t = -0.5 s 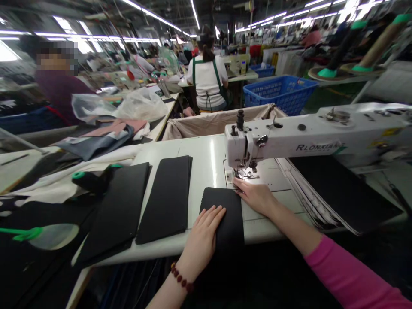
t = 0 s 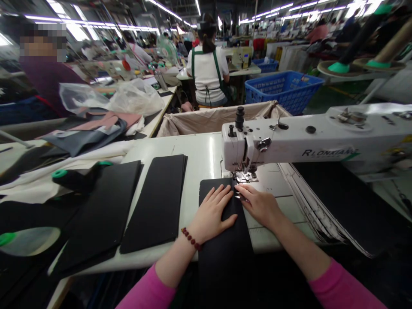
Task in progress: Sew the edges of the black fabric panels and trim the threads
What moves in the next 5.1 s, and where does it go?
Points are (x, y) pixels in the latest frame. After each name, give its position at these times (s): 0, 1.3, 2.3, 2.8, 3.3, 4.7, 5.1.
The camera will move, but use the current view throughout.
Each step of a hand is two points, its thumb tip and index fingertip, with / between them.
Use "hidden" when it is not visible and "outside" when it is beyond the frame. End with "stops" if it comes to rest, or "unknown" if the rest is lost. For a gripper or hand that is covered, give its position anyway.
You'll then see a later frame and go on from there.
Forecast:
black fabric panel with beige backing: (225, 232) (223, 227) (223, 233) (224, 223) (222, 209) (216, 171) (213, 164)
small thread snips: (241, 197) (241, 198) (266, 189) (244, 214) (244, 214) (246, 212) (245, 211)
left hand: (235, 216)/(235, 193) (236, 214)/(236, 192) (233, 212)/(234, 194) (229, 207)/(234, 194) (228, 207)/(234, 193) (228, 205)/(233, 192) (228, 203)/(232, 189)
right hand: (243, 199)/(236, 186) (244, 198)/(237, 188) (255, 188)/(245, 190) (247, 213)/(235, 198) (247, 213)/(236, 199) (250, 213)/(237, 198) (251, 213)/(238, 198)

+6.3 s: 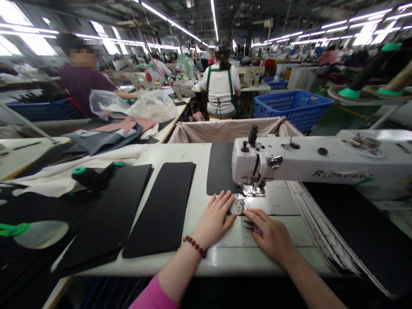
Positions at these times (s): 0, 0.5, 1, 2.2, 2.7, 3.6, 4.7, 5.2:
black fabric panel with beige backing: hidden (221, 169) (221, 166) outside (222, 234) (222, 229) outside outside
small thread snips: (253, 227) (252, 227) (252, 225) (260, 253) (318, 282) (273, 283) outside outside
right hand: (257, 229)/(244, 212) (257, 229)/(244, 213) (256, 227)/(244, 213) (265, 255)/(251, 240) (309, 276)/(298, 264) (276, 294)/(277, 296) outside outside

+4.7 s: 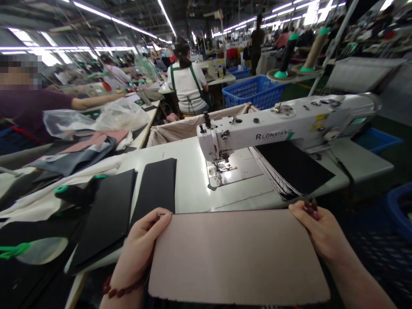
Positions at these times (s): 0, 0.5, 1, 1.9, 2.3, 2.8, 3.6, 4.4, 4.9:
black fabric panel with beige backing: (237, 256) (234, 253) (218, 234) (201, 212) (195, 212) (194, 212) (195, 212) (208, 240) (222, 217)
small thread snips: (310, 208) (308, 206) (278, 198) (234, 162) (232, 167) (232, 166) (234, 163) (252, 205) (283, 208)
left hand: (169, 217)/(170, 222) (169, 222)/(169, 232) unknown
right hand: (291, 208)/(295, 218) (290, 210)/(294, 218) (263, 200)/(261, 203) (226, 159)/(225, 164) (226, 160)/(225, 164) (225, 160)/(225, 164) (227, 159)/(224, 163) (243, 208)/(248, 217) (266, 211)/(278, 221)

